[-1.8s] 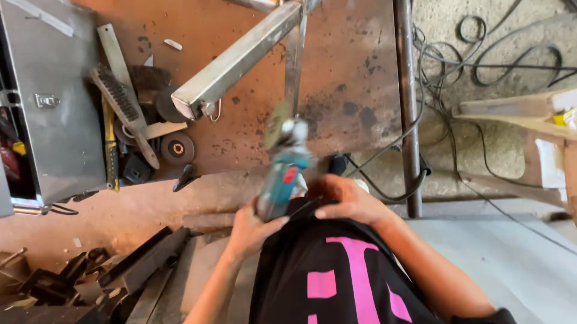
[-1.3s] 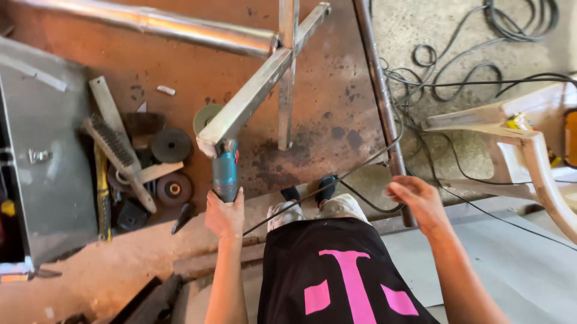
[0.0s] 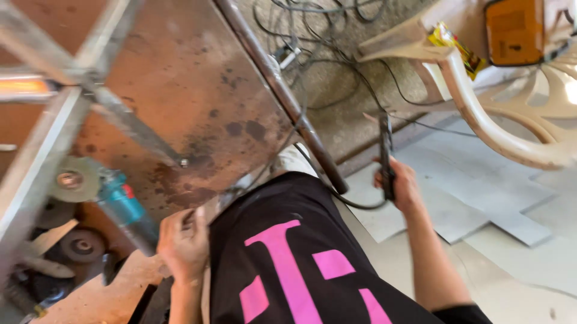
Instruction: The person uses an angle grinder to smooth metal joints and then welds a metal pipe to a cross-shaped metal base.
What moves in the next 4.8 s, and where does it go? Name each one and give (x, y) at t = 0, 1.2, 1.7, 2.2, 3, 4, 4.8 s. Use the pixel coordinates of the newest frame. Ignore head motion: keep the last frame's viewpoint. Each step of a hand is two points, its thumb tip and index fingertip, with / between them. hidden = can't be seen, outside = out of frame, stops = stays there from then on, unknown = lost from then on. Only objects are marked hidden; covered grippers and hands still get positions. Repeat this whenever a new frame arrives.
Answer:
metal pipe with cross-shaped base: (79, 83) (79, 83) (79, 83) (79, 83) (84, 90) (102, 91) (95, 94)
black electrode holder: (387, 157) (200, 99) (184, 99) (155, 93) (148, 97) (149, 103) (147, 103)
welding electrode stub: (370, 118) (133, 74) (116, 79) (98, 83) (89, 87) hidden hidden
right hand: (390, 158)/(377, 164) (224, 131)/(227, 130) (208, 127)/(203, 112) (190, 123)/(169, 84) (176, 119)/(160, 80) stops

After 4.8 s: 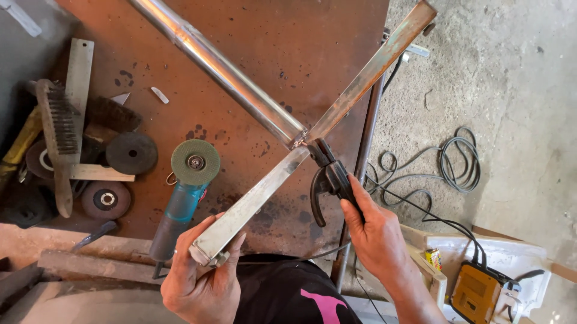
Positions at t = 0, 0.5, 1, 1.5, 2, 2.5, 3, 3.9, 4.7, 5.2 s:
metal pipe with cross-shaped base: (304, 142) (301, 142) (301, 145) (302, 145) (301, 144) (302, 147) (302, 147) (317, 156) (354, 95) (333, 133)
black electrode holder: (334, 177) (332, 177) (339, 180) (335, 180) (333, 180) (340, 183) (335, 181) (409, 198) (444, 230) (389, 198)
welding electrode stub: hidden hidden hidden hidden hidden hidden hidden (391, 150) (375, 153) (364, 155)
left hand: (240, 232)/(210, 220) (239, 232)/(210, 220) (236, 233)/(207, 219) (241, 236)/(209, 223) (240, 237)/(209, 222) (238, 237)/(210, 224) (242, 238)/(211, 225) (251, 192)/(219, 177) (319, 143)/(287, 127) (275, 172)/(216, 184)
right hand: (345, 204)/(353, 176) (343, 205)/(351, 176) (351, 209)/(361, 181) (345, 208)/(353, 180) (343, 207)/(351, 179) (350, 210)/(360, 182) (345, 209)/(352, 182) (408, 228)/(412, 203) (446, 253)/(444, 229) (397, 227)/(398, 200)

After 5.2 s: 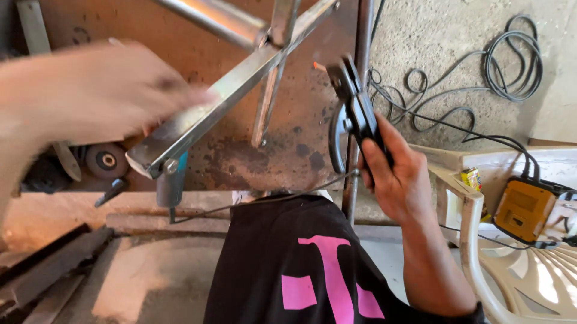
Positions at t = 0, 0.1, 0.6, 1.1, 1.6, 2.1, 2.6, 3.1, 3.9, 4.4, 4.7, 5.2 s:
metal pipe with cross-shaped base: (273, 45) (273, 45) (267, 50) (267, 53) (264, 53) (261, 56) (265, 60) (265, 57) (262, 55) (269, 42) (266, 37) (246, 46)
black electrode holder: (357, 112) (343, 96) (316, 77) (310, 78) (308, 93) (308, 91) (307, 90) (317, 93) (373, 105) (383, 99) (374, 98) (400, 108)
welding electrode stub: (319, 67) (302, 56) (275, 49) (272, 52) hidden hidden hidden hidden (346, 55) (359, 54) (348, 56) (348, 57)
left hand: (208, 103)/(151, 127) (129, 66)/(131, 75) (216, 143)/(196, 132) (218, 142)/(197, 134) (214, 145)/(193, 131) (220, 148)/(196, 133) (220, 148)/(197, 133) (224, 149)/(198, 134) (213, 142)/(192, 123) (213, 143)/(203, 139) (207, 116)/(190, 102) (234, 98)/(190, 90)
right hand: (368, 144)/(370, 113) (356, 130)/(358, 97) (328, 107)/(335, 77) (323, 106)/(330, 76) (317, 108)/(326, 74) (321, 113)/(331, 80) (321, 116)/(325, 86) (326, 115)/(335, 86) (378, 125)/(380, 102) (387, 125)/(389, 103) (379, 126)/(380, 100) (404, 125)/(404, 103)

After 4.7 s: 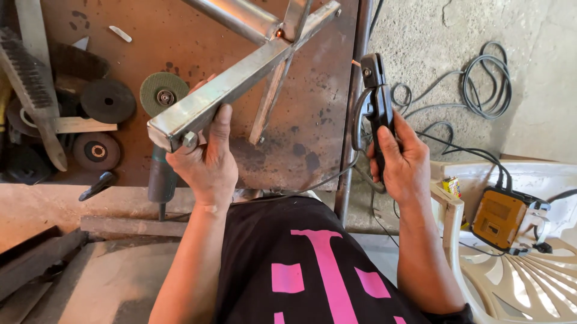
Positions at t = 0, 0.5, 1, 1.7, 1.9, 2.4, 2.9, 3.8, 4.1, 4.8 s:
metal pipe with cross-shaped base: (282, 38) (259, 46) (272, 79) (284, 74) (282, 74) (283, 78) (285, 82) (280, 75) (286, 81) (287, 84)
black electrode holder: (379, 103) (402, 115) (376, 105) (313, 90) (308, 92) (306, 95) (310, 101) stops
left hand: (224, 108)/(208, 92) (248, 93)/(204, 83) (248, 122)/(220, 145) (233, 152)/(207, 128) (232, 153)/(212, 138) (230, 152)/(211, 136) (234, 155)/(215, 141) (227, 163)/(207, 141) (233, 156)/(212, 139) (237, 160)/(214, 142)
right hand: (383, 130)/(383, 107) (406, 130)/(405, 110) (382, 131)/(383, 107) (326, 114)/(327, 86) (324, 113)/(328, 87) (324, 115)/(330, 86) (323, 121)/(330, 95) (325, 125)/(334, 97) (330, 124)/(337, 97) (324, 125)/(329, 99)

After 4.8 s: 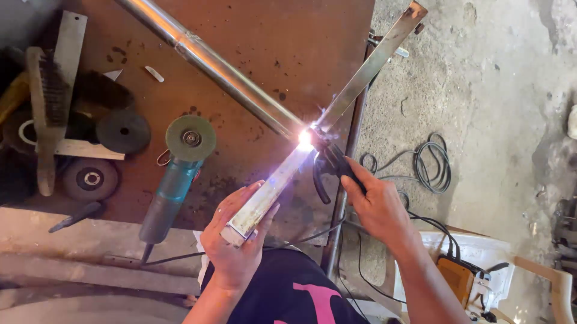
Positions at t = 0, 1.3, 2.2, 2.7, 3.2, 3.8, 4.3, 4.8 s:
metal pipe with cross-shaped base: (306, 138) (304, 139) (311, 89) (293, 115) (262, 138) stops
black electrode holder: (334, 159) (332, 159) (396, 193) (392, 203) (396, 213) (402, 268) (385, 257) (388, 258)
left hand: (272, 205)/(256, 187) (271, 206)/(254, 187) (300, 167)/(263, 167) (292, 156)/(260, 175) (111, 174)/(107, 199) (147, 272)/(142, 268) (308, 252)/(290, 240) (302, 262)/(284, 263)
right hand: (344, 181)/(346, 157) (345, 183)/(349, 159) (405, 205)/(394, 201) (397, 215)/(385, 206) (401, 243)/(379, 218) (375, 275)/(385, 271) (365, 270)/(377, 270) (370, 270)/(381, 268)

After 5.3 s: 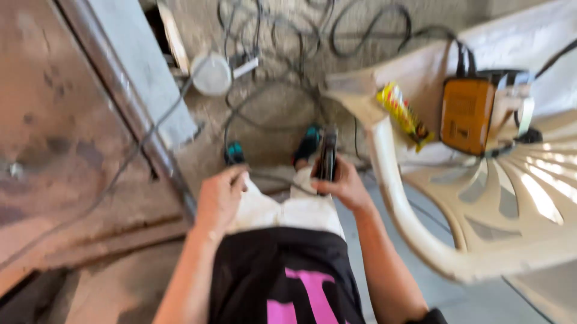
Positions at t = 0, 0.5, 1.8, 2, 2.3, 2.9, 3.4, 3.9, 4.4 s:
black electrode holder: (326, 157) (345, 124) (263, 74) (107, 6) (100, 58) (47, 96) (54, 114) (57, 118) (45, 108)
welding electrode stub: hidden hidden hidden hidden (41, 210) outside outside outside (6, 141)
left hand: (246, 174)/(246, 172) (271, 92)/(269, 93) (264, 186)/(263, 178) (183, 181)/(178, 170) (47, 189)/(45, 185) outside outside outside (2, 151)/outside
right hand: (314, 185)/(318, 163) (331, 138)/(342, 132) (250, 106)/(270, 93) (124, 61)/(155, 32) (121, 107)/(143, 73) (74, 116)/(86, 90) (67, 136)/(99, 118) (70, 132)/(100, 109) (68, 132)/(98, 109)

